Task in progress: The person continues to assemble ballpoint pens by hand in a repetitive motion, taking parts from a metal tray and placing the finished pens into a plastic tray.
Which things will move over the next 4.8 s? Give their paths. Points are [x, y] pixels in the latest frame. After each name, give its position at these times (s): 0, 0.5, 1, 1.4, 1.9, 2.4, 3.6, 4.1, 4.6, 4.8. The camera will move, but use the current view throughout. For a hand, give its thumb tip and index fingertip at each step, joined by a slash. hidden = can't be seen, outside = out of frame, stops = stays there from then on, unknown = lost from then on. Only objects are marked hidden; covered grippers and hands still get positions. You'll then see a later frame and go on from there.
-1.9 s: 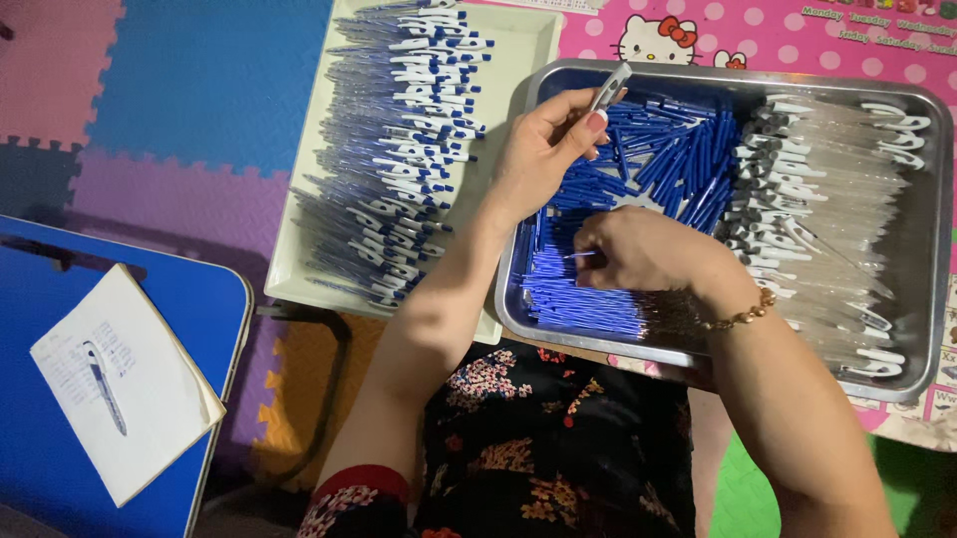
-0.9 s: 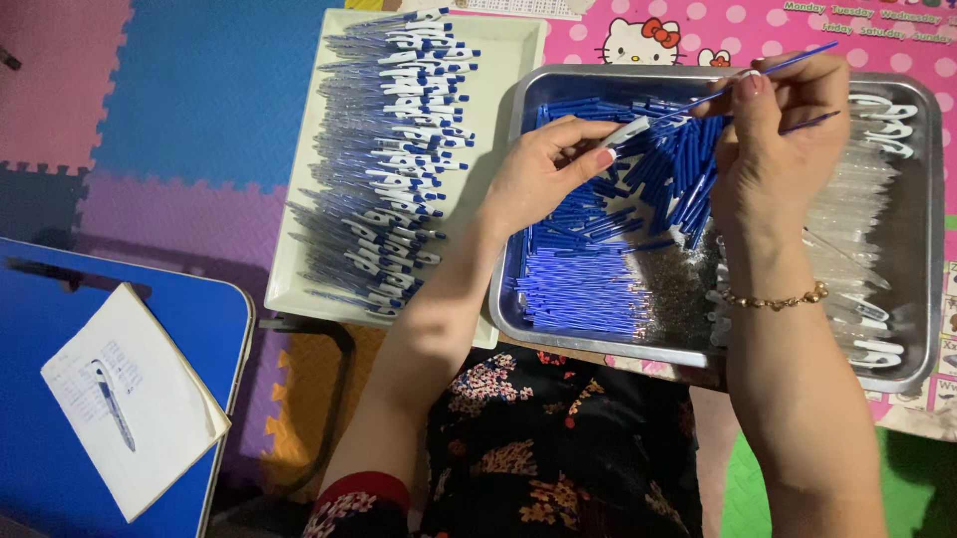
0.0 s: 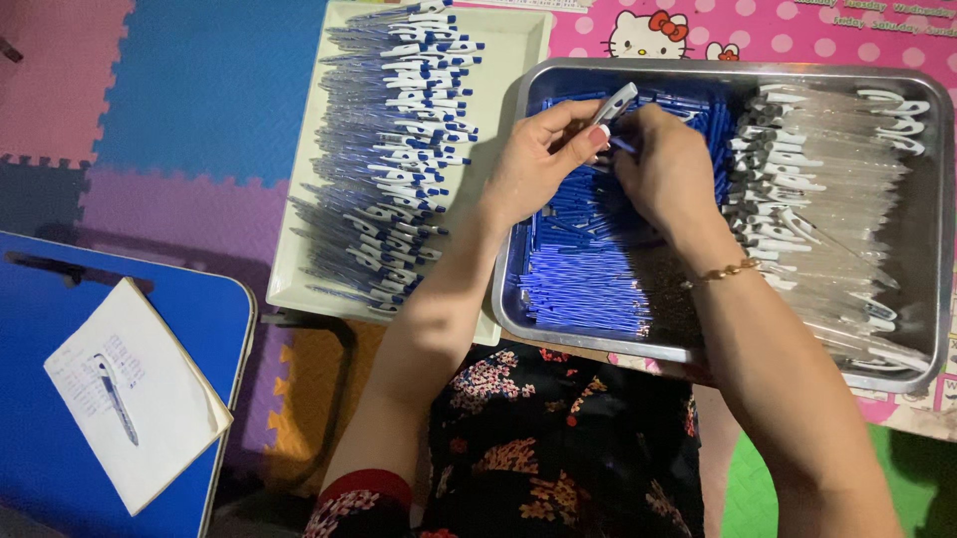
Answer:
clear pen barrel with white clip: [610, 108] [627, 123] [632, 130] [629, 124] [631, 125] [647, 116] [584, 138] [393, 143] hidden hidden
blue pen plunger: hidden [707, 88] [694, 96] [677, 101] [665, 104] [688, 92] hidden hidden hidden hidden
thin blue ink refill: [624, 145] [797, 109] [773, 122] [754, 124] [747, 124] [775, 114] hidden [659, 173] [660, 185] [661, 190]
left hand: [602, 135]/[612, 107] [612, 146]/[626, 119] [616, 151]/[632, 126] [609, 144]/[625, 119] [616, 147]/[630, 116] [610, 148]/[631, 115] [558, 148]/[572, 134] [376, 157]/[388, 135] [579, 181]/[589, 161] [591, 189]/[590, 195]
right hand: [624, 153]/[623, 131] [705, 86]/[744, 60] [695, 93]/[727, 70] [683, 95]/[694, 83] [662, 105]/[670, 96] [697, 86]/[697, 86] [700, 86]/[695, 96] [644, 189]/[650, 177] [639, 244]/[645, 228] [657, 218]/[664, 209]

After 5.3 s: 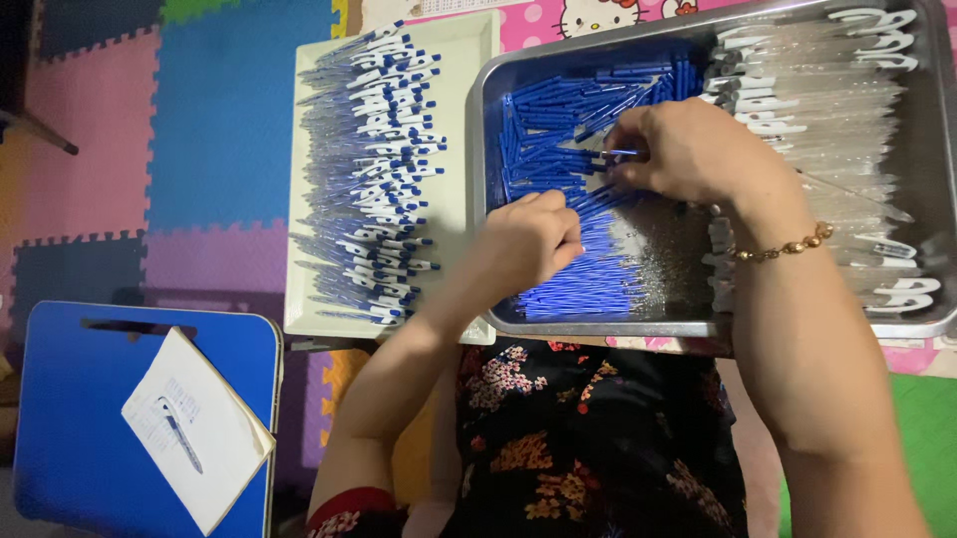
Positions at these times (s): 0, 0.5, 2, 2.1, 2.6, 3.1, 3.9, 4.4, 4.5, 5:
thin blue ink refill: [622, 152] [815, 49] hidden hidden hidden [632, 202] [616, 176] hidden hidden hidden
bunch of clear pen barrels: [858, 40] hidden [885, 42] [908, 22] [578, 93] [577, 117] [536, 107] stops
clear pen barrel with white clip: hidden hidden hidden hidden hidden hidden [560, 127] [533, 97] [540, 106] [541, 114]
left hand: [579, 248]/[564, 246] [584, 226]/[580, 227] [801, 66]/[844, 41] [836, 48]/[852, 27] [546, 117]/[558, 88] [554, 133]/[569, 82] [540, 133]/[534, 130] [533, 131]/[537, 90] [539, 143]/[539, 101] [539, 149]/[545, 113]
right hand: [617, 181]/[617, 153] [762, 49]/[764, 39] [791, 270]/[813, 210] [793, 269]/[813, 209] [812, 244]/[838, 200] [615, 214]/[627, 184] [616, 204]/[636, 190] [631, 233]/[644, 222] [624, 241]/[645, 224] [627, 146]/[624, 140]

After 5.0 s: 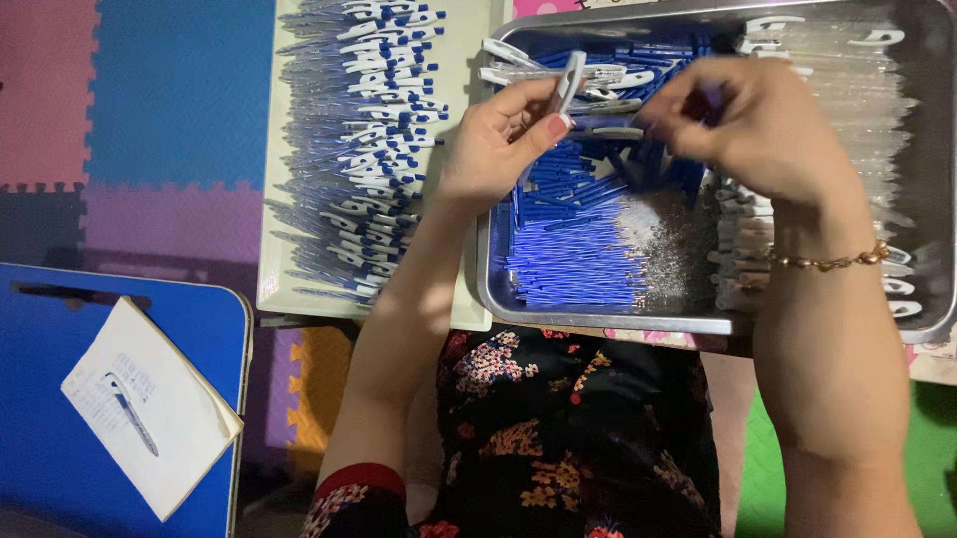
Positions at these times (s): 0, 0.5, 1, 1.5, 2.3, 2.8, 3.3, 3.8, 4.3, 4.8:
thin blue ink refill: hidden [755, 76] [747, 83] [771, 68] [690, 101] [737, 90] [776, 91] [822, 40] [791, 56] [797, 66]
clear pen barrel with white clip: [568, 85] [599, 125] [603, 122] [604, 129] [601, 139] [602, 138] [600, 127] [601, 137] [596, 127] [594, 122]
thin blue ink refill: hidden [603, 86] [593, 95] [611, 84] [598, 110] [610, 108] [645, 113] [686, 119] [703, 78] hidden
left hand: [563, 124]/[571, 86] [583, 155]/[593, 117] [583, 154]/[595, 117] [586, 159]/[599, 120] [588, 163]/[603, 125] [586, 163]/[602, 128] [582, 157]/[595, 120] [585, 164]/[599, 128] [581, 155]/[595, 119] [577, 152]/[589, 113]
right hand: [655, 130]/[653, 123] [646, 81]/[665, 75] [642, 92]/[658, 86] [671, 62]/[675, 40] [606, 114]/[619, 112] [635, 95]/[630, 102] [685, 97]/[669, 121] [777, 7]/[702, 49] [690, 92]/[679, 56] [689, 43]/[701, 41]

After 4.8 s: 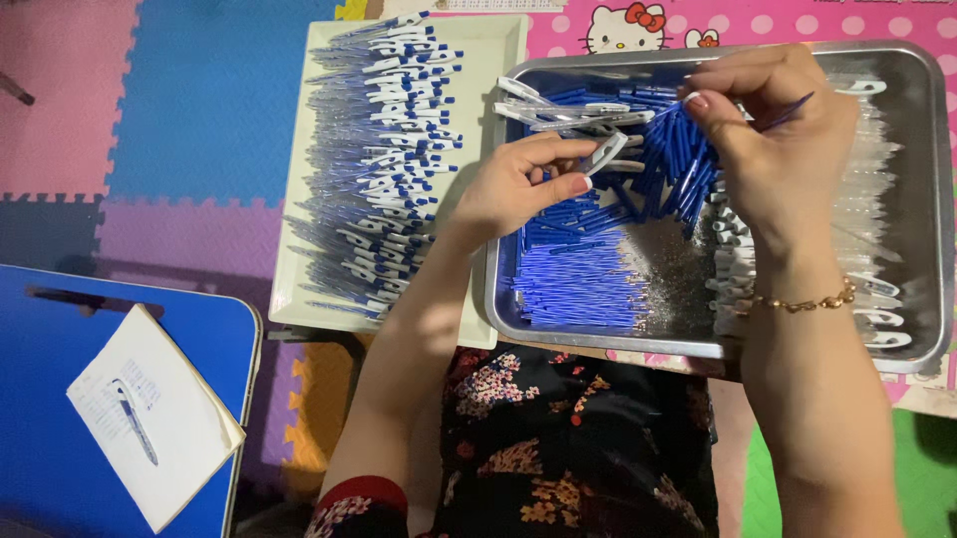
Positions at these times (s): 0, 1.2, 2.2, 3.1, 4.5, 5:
thin blue ink refill: [787, 111] [723, 121] [738, 102] hidden hidden hidden
clear pen barrel with white clip: [601, 154] [588, 131] [583, 130] [603, 154] [605, 141] [601, 140]
blue pen plunger: hidden hidden [653, 117] [645, 136] [644, 118] hidden
left hand: [585, 181]/[597, 146] [578, 161]/[588, 126] [572, 159]/[587, 126] [579, 167]/[603, 140] [575, 159]/[590, 150] [575, 155]/[598, 145]
right hand: [689, 87]/[699, 86] [674, 112]/[680, 101] [650, 134]/[651, 105] [653, 133]/[654, 123] [653, 107]/[660, 110] [638, 113]/[647, 118]

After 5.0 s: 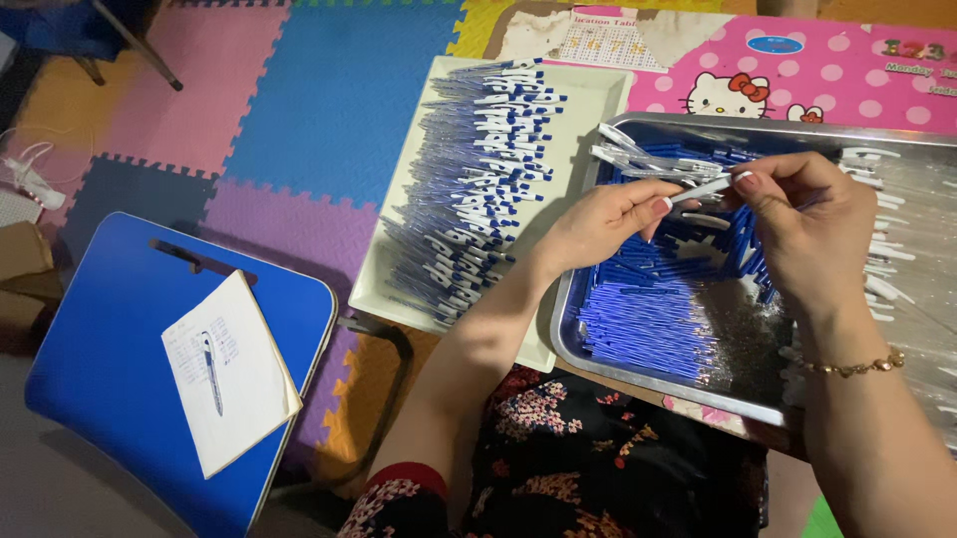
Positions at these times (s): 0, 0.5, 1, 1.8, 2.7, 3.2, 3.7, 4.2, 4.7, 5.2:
clear pen barrel with white clip: [694, 191] [697, 191] [693, 194] [692, 196] [688, 194] [695, 193] [692, 192] [690, 191] [692, 193] [674, 168]
left hand: [666, 201]/[689, 196] [668, 204]/[688, 200] [670, 205]/[689, 198] [666, 202]/[689, 192] [661, 206]/[689, 183] [661, 206]/[690, 183] [664, 205]/[683, 186] [659, 204]/[687, 181] [664, 203]/[685, 188] [647, 184]/[670, 165]
right hand: [736, 172]/[744, 177] [742, 171]/[746, 181] [736, 177]/[742, 181] [736, 182]/[737, 184] [735, 175]/[736, 177] [741, 172]/[738, 178] [733, 173]/[733, 178] [737, 173]/[737, 175] [734, 175]/[737, 182] [766, 158]/[752, 170]

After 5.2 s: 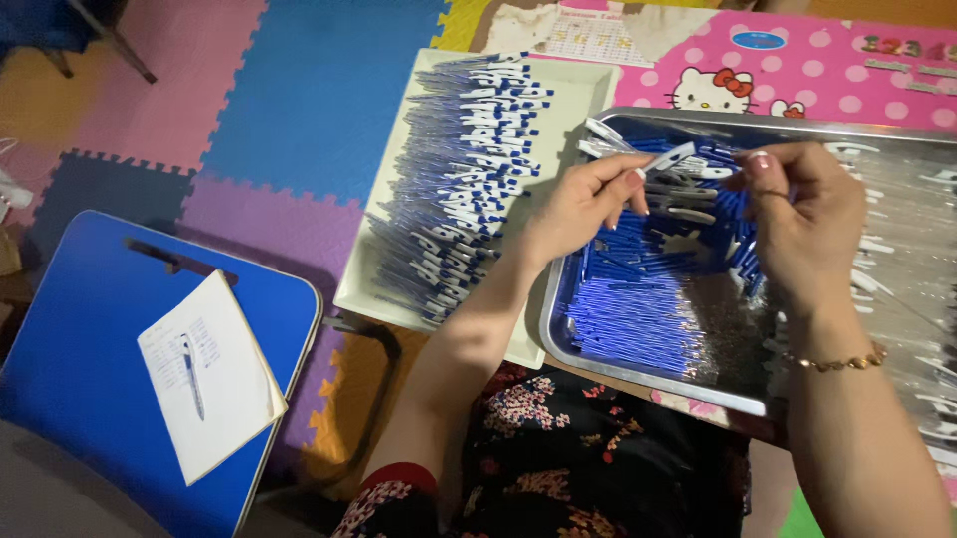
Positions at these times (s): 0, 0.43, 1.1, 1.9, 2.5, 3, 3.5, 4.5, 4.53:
thin blue ink refill: hidden hidden [883, 165] [785, 185] [715, 239] hidden hidden hidden hidden
clear pen barrel with white clip: [664, 161] [595, 144] hidden hidden hidden hidden hidden hidden hidden
clear pen barrel with white clip: hidden hidden hidden hidden [713, 159] [720, 183] stops
left hand: [637, 177]/[660, 158] [573, 163]/[591, 146] [459, 189]/[464, 150] [661, 181]/[676, 153] [675, 190]/[683, 175] [677, 205]/[688, 190] [679, 202]/[690, 190] [677, 207]/[685, 198] [677, 207]/[684, 198]
right hand: [755, 151]/[741, 163] [740, 165]/[742, 175] [845, 126]/[830, 145] [758, 186]/[763, 183] [705, 256]/[709, 243] [704, 280]/[707, 262] [705, 273]/[711, 266] [768, 154]/[793, 150] [768, 154]/[791, 151]

